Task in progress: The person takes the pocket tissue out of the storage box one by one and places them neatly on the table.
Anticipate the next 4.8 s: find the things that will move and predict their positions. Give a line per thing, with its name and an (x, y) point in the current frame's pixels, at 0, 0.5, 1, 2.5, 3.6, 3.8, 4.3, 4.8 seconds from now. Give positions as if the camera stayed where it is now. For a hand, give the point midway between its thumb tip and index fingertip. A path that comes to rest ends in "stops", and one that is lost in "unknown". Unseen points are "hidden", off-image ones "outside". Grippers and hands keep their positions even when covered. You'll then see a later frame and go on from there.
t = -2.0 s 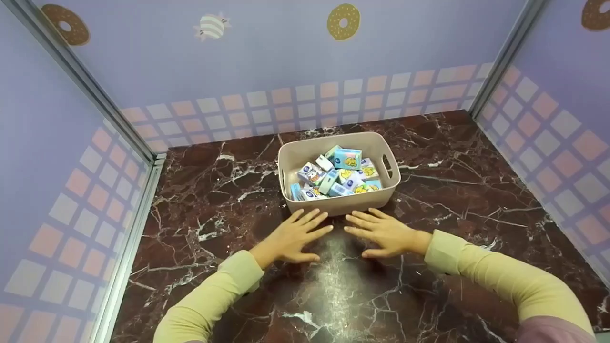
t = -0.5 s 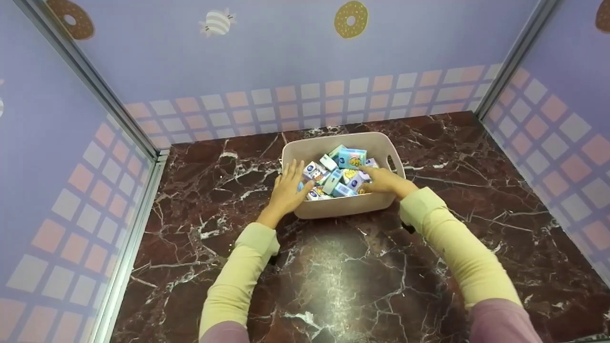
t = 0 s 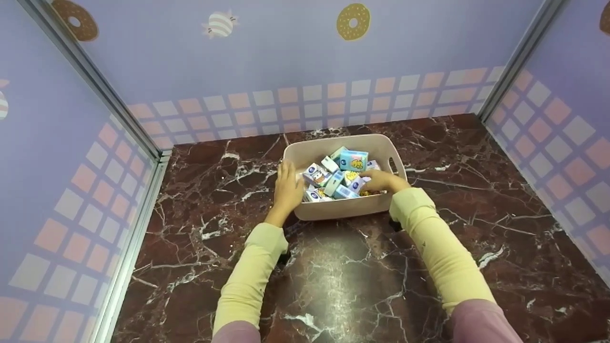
lavender tissue pack with yellow cartoon: (360, 184) (359, 184) (358, 183) (343, 234) (333, 236) stops
right hand: (355, 180) (356, 182) (357, 173) (342, 223) (335, 225) (335, 226) (337, 210) (341, 167)

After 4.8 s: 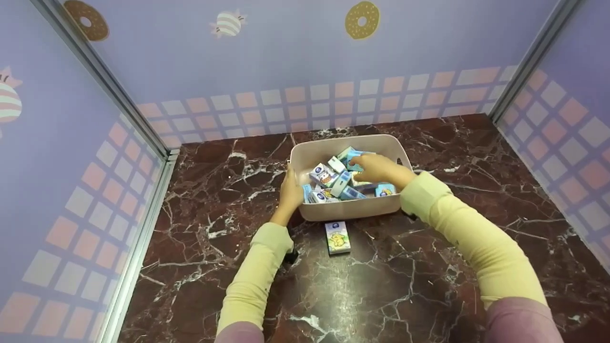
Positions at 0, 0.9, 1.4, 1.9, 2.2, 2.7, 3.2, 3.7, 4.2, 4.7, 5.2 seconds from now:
blue tissue pack with orange cartoon: (356, 159) (354, 160) (356, 163) (358, 161) (361, 167) (363, 190) (367, 229) (361, 232) stops
right hand: (348, 168) (354, 153) (354, 155) (355, 153) (354, 155) (357, 178) (363, 219) (361, 223) (358, 223) (359, 225) (364, 199)

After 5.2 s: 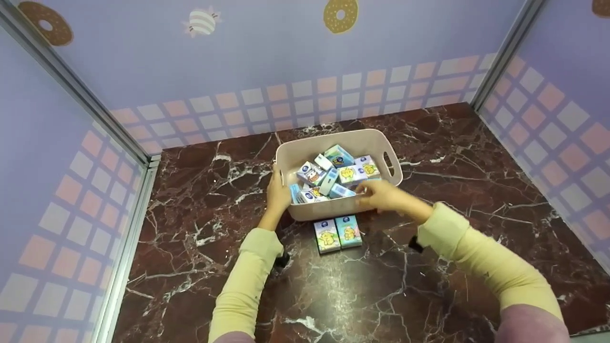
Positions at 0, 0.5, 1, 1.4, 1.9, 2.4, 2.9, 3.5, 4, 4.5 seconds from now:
blue tissue pack with white cartoon: (341, 191) (341, 191) (338, 188) (352, 174) (366, 186) (378, 228) (372, 229) stops
right hand: (353, 196) (338, 184) (338, 185) (345, 163) (357, 169) (370, 213) (371, 217) (370, 213) (359, 197) (346, 170)

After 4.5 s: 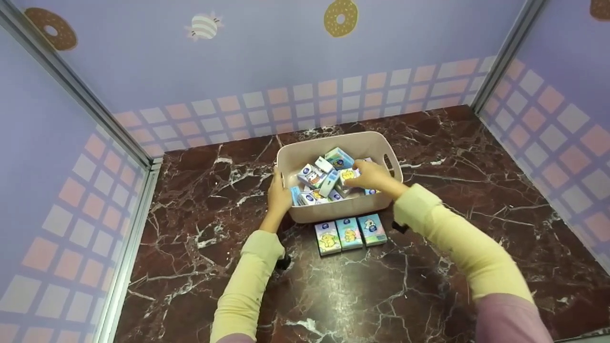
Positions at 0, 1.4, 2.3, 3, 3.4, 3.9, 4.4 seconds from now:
lavender tissue pack with yellow cartoon: (352, 175) (355, 163) (382, 186) (397, 218) (393, 222) (390, 224) (388, 225)
right hand: (347, 173) (354, 163) (384, 183) (399, 211) (395, 216) (387, 218) (388, 218)

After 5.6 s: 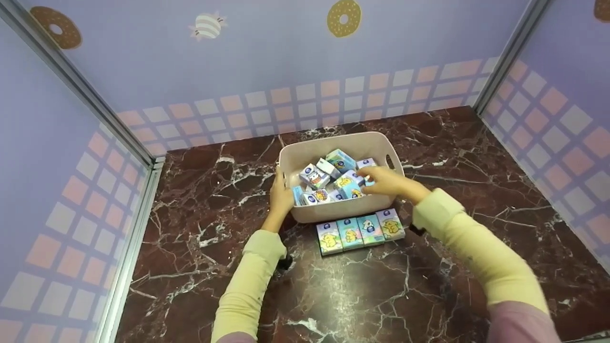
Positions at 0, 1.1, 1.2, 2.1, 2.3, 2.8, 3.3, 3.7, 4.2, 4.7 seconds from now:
blue-green tissue pack with yellow cartoon: (350, 188) (344, 191) (344, 191) (352, 180) (364, 170) (399, 196) (418, 213) (413, 218) stops
right hand: (355, 179) (348, 193) (348, 192) (352, 170) (363, 162) (396, 184) (416, 203) (412, 207) (407, 206) (396, 199)

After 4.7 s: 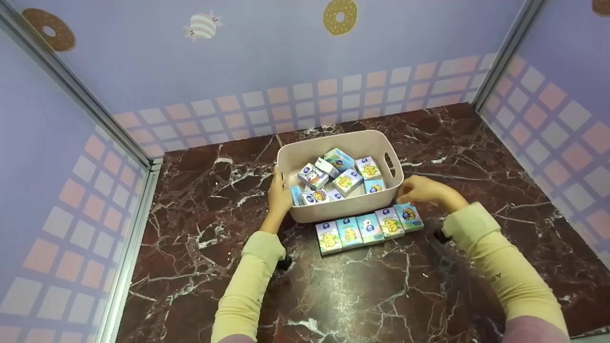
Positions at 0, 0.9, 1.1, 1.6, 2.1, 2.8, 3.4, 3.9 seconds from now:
white-lavender tissue pack with orange cartoon: (315, 196) (315, 196) (311, 196) (312, 194) (318, 189) (366, 178) (422, 188) (435, 207)
right hand: (395, 198) (309, 184) (302, 187) (305, 196) (313, 178) (353, 159) (414, 173) (428, 192)

